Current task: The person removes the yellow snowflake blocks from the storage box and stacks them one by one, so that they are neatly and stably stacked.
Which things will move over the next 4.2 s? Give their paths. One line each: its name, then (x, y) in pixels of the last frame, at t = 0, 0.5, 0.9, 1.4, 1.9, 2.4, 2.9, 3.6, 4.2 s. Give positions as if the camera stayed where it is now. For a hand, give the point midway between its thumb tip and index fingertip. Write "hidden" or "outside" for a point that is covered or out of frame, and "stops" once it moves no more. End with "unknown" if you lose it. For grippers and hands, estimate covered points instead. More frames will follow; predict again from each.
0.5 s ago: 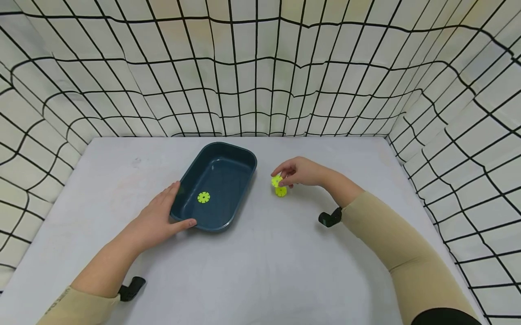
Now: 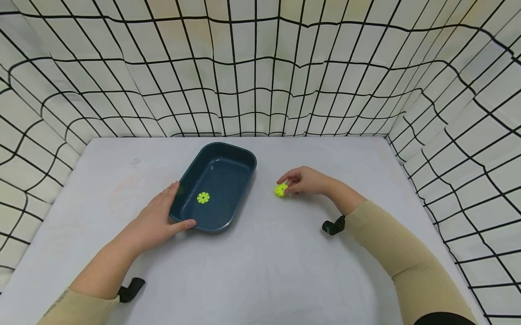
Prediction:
right hand: (271, 189) (271, 188) (271, 189) (271, 188) (271, 189) (270, 188) (266, 180) (225, 174) (201, 188)

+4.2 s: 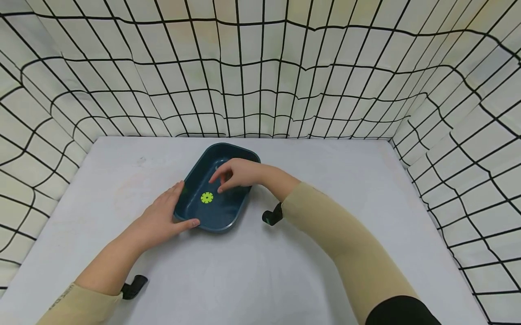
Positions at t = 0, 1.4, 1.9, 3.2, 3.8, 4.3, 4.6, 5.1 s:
yellow snowflake block: (207, 198) (209, 199) (211, 199) (220, 201) (221, 203) (222, 197) (227, 187) (243, 170)
right hand: (205, 187) (199, 199) (201, 200) (210, 203) (211, 200) (210, 193) (215, 183) (231, 166)

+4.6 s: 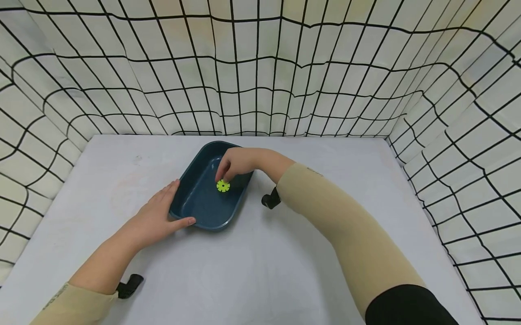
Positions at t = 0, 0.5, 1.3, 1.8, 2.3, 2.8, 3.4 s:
yellow snowflake block: (223, 185) (239, 169) (282, 183) (282, 187) stops
right hand: (211, 182) (227, 164) (272, 178) (272, 181) (271, 182) (271, 188) (270, 191)

